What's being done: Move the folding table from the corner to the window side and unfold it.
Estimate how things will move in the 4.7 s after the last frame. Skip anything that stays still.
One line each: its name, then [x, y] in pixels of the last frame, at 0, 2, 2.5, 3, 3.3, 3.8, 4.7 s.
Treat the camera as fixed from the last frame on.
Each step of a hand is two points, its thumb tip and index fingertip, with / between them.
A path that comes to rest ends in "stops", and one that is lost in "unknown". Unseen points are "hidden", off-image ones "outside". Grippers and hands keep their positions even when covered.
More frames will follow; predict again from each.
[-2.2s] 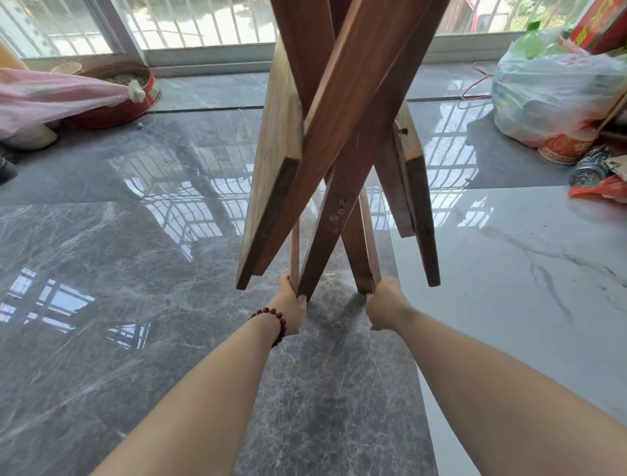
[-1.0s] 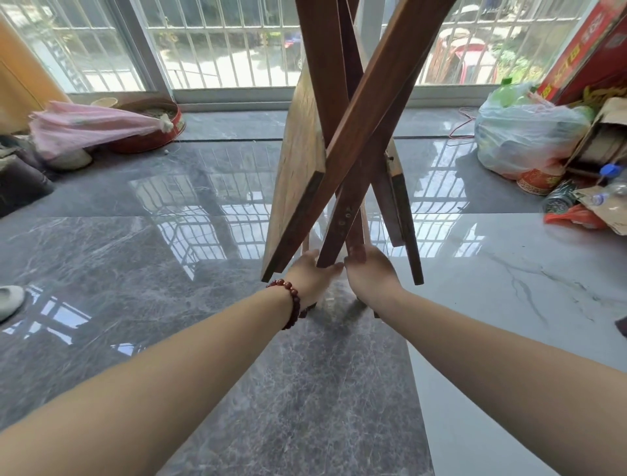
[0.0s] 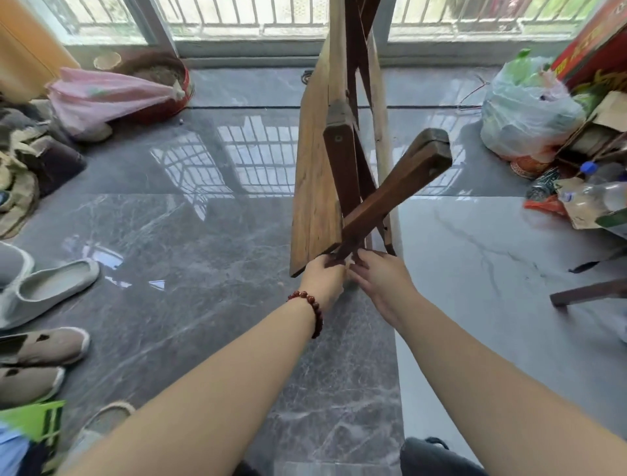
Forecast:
wooden folding table: [343, 157] [358, 131] [375, 132] [373, 145] [372, 146] [377, 139] [373, 135]
right hand: [357, 251]/[352, 252] [387, 231]/[382, 234] [437, 228]/[428, 222] [415, 253]/[412, 249] [414, 255]/[409, 242] [414, 247]/[405, 249] [437, 254]/[432, 240]

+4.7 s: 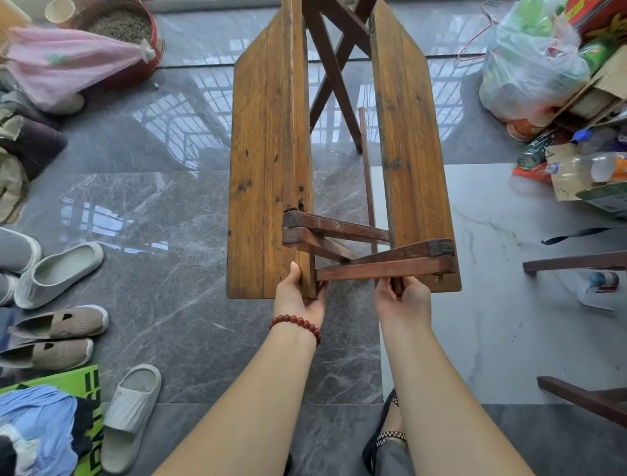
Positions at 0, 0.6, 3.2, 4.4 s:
wooden folding table: [343, 155] [348, 160] [348, 121] [365, 94]
left hand: [303, 259]/[311, 263] [298, 267]/[304, 271] [289, 254]/[245, 305] [295, 244]/[232, 312]
right hand: [399, 270]/[393, 262] [422, 264]/[411, 263] [432, 269]/[441, 286] [445, 264]/[474, 298]

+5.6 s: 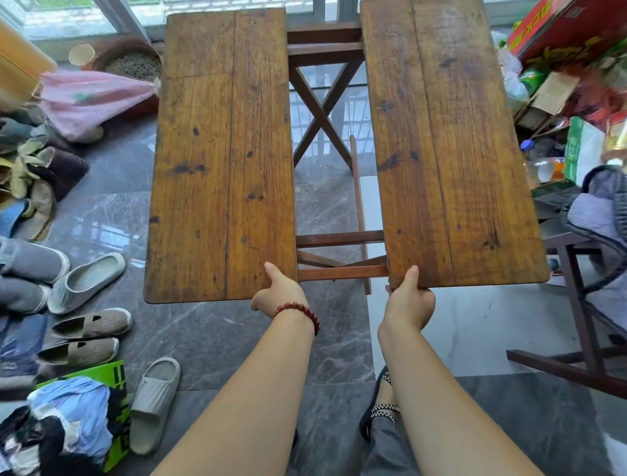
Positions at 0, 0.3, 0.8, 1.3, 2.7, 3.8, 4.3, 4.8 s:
wooden folding table: [335, 145] [336, 145] [335, 143] [338, 142] [332, 142] [331, 169] [330, 178] [331, 188]
left hand: [267, 265]/[260, 300] [266, 268]/[264, 292] [278, 267]/[275, 287] [286, 268]/[290, 282] [270, 277]/[270, 226] [299, 291]/[313, 240] [301, 298]/[311, 248] [307, 304]/[315, 258]
right hand: [416, 269]/[405, 281] [417, 266]/[399, 278] [428, 264]/[415, 276] [393, 263]/[385, 277] [419, 273]/[410, 224] [380, 286]/[360, 246] [377, 295]/[358, 254] [372, 304]/[356, 266]

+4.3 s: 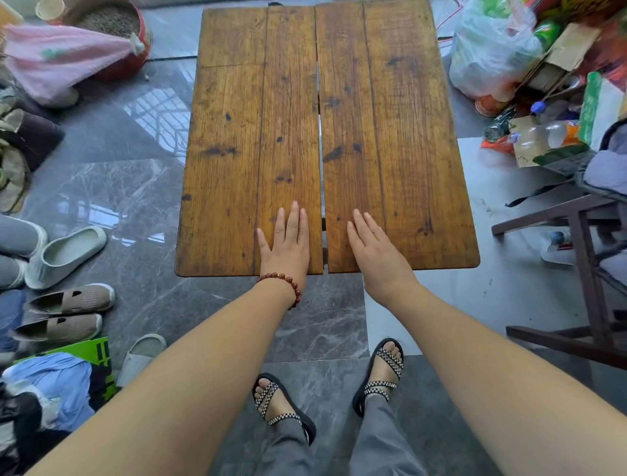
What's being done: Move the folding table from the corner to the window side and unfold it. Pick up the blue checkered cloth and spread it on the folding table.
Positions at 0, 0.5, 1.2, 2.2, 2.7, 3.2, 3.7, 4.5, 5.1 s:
wooden folding table: [320, 133] [322, 148] [326, 138] stops
left hand: [286, 264]/[297, 206] [294, 271]/[302, 219] [306, 286]/[322, 218] [298, 250]/[324, 187] [311, 264]/[319, 200] [283, 241]/[295, 182] outside unknown
right hand: [370, 259]/[349, 212] [366, 270]/[347, 228] [357, 280]/[347, 222] [358, 244]/[344, 191] [351, 262]/[339, 206] [331, 230]/[310, 165] unknown

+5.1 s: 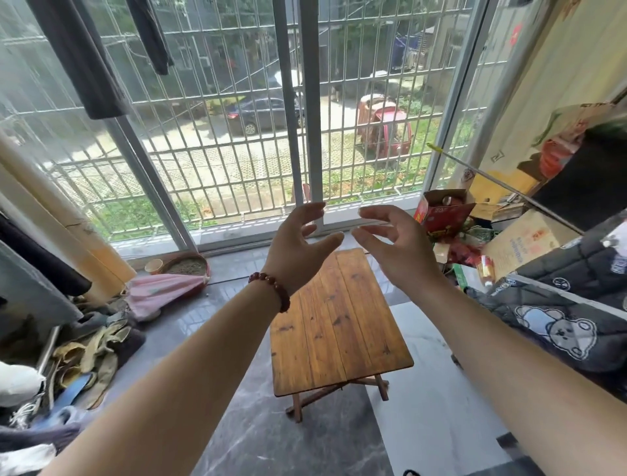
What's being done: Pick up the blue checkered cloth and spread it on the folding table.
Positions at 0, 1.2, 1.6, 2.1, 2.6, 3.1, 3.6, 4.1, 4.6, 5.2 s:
left hand: [342, 234]/[326, 202] [444, 198]/[417, 181] [401, 220]/[373, 202] [200, 367]/[154, 351] unknown
right hand: [355, 226]/[360, 210] [454, 192]/[450, 182] [405, 213]/[401, 201] [218, 355]/[211, 334] unknown

